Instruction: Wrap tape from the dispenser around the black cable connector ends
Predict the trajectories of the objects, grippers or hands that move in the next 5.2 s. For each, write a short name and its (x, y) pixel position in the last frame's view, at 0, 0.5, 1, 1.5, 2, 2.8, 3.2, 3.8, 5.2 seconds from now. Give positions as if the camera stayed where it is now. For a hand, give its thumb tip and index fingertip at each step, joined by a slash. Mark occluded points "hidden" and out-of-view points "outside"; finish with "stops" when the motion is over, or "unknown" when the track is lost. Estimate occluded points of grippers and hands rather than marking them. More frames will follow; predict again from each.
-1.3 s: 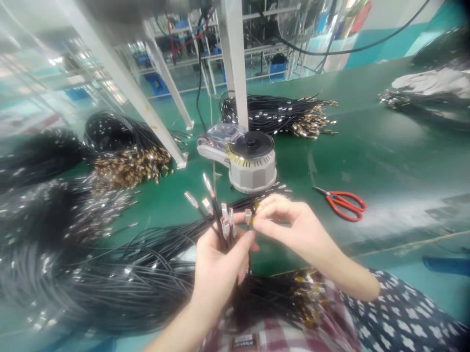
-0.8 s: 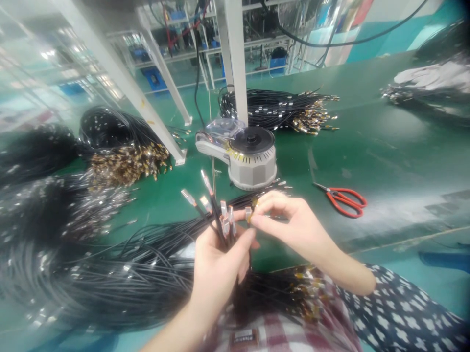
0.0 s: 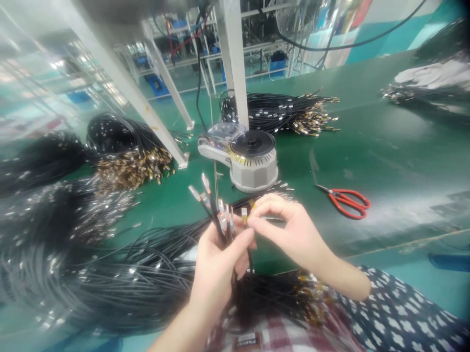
bunch of black cables with silver connectors: (222, 232) (220, 231) (226, 228) (229, 231) (237, 229) (230, 228) (239, 227) (243, 228) (241, 241)
red-handled scissors: (344, 200) (344, 200) (344, 200) (344, 200) (344, 200) (344, 200) (345, 199) (351, 269) (323, 237)
left hand: (251, 226)/(243, 224) (248, 226)/(239, 229) (252, 224)/(246, 229) (258, 234)/(250, 243) (255, 232)/(257, 229) (252, 231)/(246, 229) (260, 231)/(255, 230) (262, 230)/(257, 232) (277, 259)/(281, 259)
right hand: (251, 219)/(254, 227) (250, 219)/(252, 222) (249, 216)/(254, 225) (251, 227)/(254, 232) (263, 200)/(256, 204) (304, 213)/(300, 207) (353, 202)/(354, 204) (322, 267)/(311, 275) (312, 225)/(344, 223)

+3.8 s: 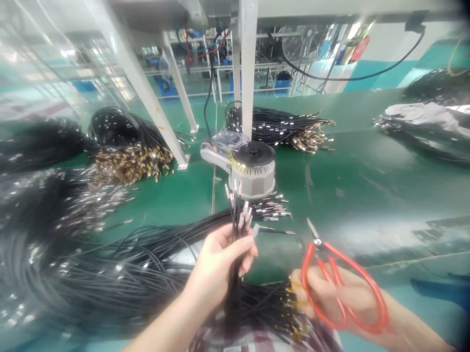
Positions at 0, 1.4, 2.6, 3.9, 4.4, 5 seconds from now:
bunch of black cables with silver connectors: (238, 233) (236, 245) (225, 236) (214, 239) (217, 239) (225, 240)
red-handled scissors: (336, 279) (312, 248) (339, 219) stops
left hand: (257, 236)/(251, 239) (269, 265)/(272, 266) (252, 242)/(247, 242) (243, 241)/(238, 235) (246, 236)/(237, 241) (248, 241)/(246, 232)
right hand: (310, 278)/(298, 286) (304, 236)/(333, 237) (322, 210)/(324, 212) (256, 214)/(255, 229) (252, 225)/(247, 229) (250, 238)/(258, 247)

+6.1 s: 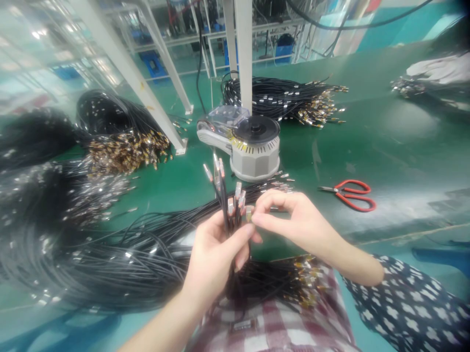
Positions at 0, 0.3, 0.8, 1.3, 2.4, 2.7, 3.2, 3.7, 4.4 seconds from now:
bunch of black cables with silver connectors: (230, 223) (230, 223) (230, 223) (229, 223) (228, 222) (226, 222) (234, 224) (220, 218) (230, 224)
left hand: (254, 224)/(251, 217) (254, 224)/(252, 216) (254, 224)/(252, 214) (252, 222)/(250, 213) (252, 222)/(251, 236) (256, 227)/(247, 231) (257, 226)/(255, 227) (248, 216)/(240, 217) (259, 222)/(255, 222)
right hand: (253, 218)/(263, 226) (254, 217)/(263, 226) (253, 218)/(263, 228) (251, 216)/(260, 226) (250, 217)/(260, 231) (252, 218)/(259, 228) (263, 212)/(255, 215) (260, 211)/(257, 219) (284, 199)/(258, 199)

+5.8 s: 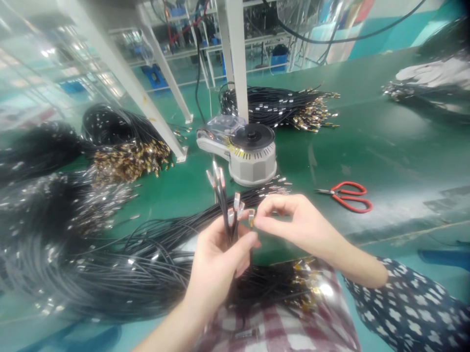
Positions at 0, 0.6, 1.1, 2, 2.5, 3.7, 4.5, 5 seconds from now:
bunch of black cables with silver connectors: (230, 229) (222, 224) (224, 227) (228, 225) (231, 227) (237, 222) (206, 224) (205, 224)
left hand: (256, 232)/(249, 214) (245, 221)/(247, 216) (251, 229)/(242, 231) (248, 223)/(247, 235) (257, 229)/(250, 226) (255, 221)/(253, 223) (241, 218)/(237, 233) (236, 217)/(231, 231)
right hand: (256, 222)/(262, 230) (252, 223)/(262, 235) (257, 212)/(248, 218) (248, 219)/(249, 218) (248, 221)/(254, 227) (257, 207)/(256, 210) (234, 175)/(235, 184) (234, 151)/(232, 161)

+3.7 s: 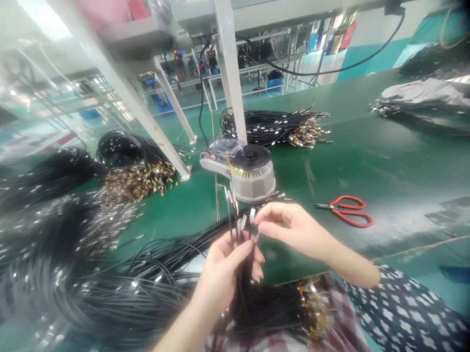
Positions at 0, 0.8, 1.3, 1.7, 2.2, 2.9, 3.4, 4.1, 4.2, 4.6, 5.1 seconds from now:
bunch of black cables with silver connectors: (239, 241) (210, 243) (208, 243) (209, 240) (206, 238) (220, 243) (222, 243) (230, 250) stops
small piece of yellow tape: hidden hidden hidden hidden hidden hidden (259, 227) (251, 231) stops
small piece of yellow tape: hidden hidden hidden (246, 168) (250, 186) (256, 202) (261, 213) hidden hidden hidden hidden
left hand: (256, 239)/(255, 241) (242, 237)/(239, 251) (238, 236)/(234, 250) (236, 235)/(233, 247) (233, 232)/(231, 242) (248, 239)/(240, 248) (247, 238)/(242, 224) (256, 244)/(251, 221) (256, 244)/(250, 221) (257, 246)/(249, 220) (254, 242)/(251, 232)
right hand: (257, 225)/(257, 228) (235, 194)/(236, 202) (235, 171)/(233, 180) (241, 170)/(235, 174) (250, 179)/(241, 201) (250, 223)/(254, 250) (259, 230)/(261, 234) (254, 232)/(259, 238) stops

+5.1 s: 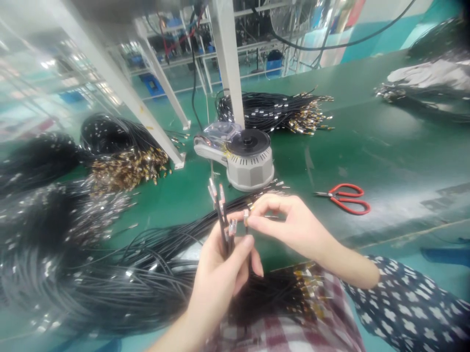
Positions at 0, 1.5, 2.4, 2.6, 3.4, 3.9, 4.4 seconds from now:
bunch of black cables with silver connectors: (226, 240) (221, 236) (235, 227) (231, 229) (224, 233) (223, 231) (228, 231)
small piece of yellow tape: hidden (243, 200) (259, 184) (246, 199) (261, 231) (256, 228) (251, 225)
left hand: (251, 232)/(248, 221) (251, 236)/(242, 238) (249, 226)/(251, 226) (245, 224)/(246, 224) (250, 228)/(247, 225) (251, 228)/(244, 233) (251, 232)/(244, 225)
right hand: (248, 221)/(253, 227) (245, 224)/(249, 232) (258, 204)/(252, 205) (245, 218)/(245, 220) (261, 207)/(263, 220) (254, 221)/(253, 227) (250, 227)/(258, 234)

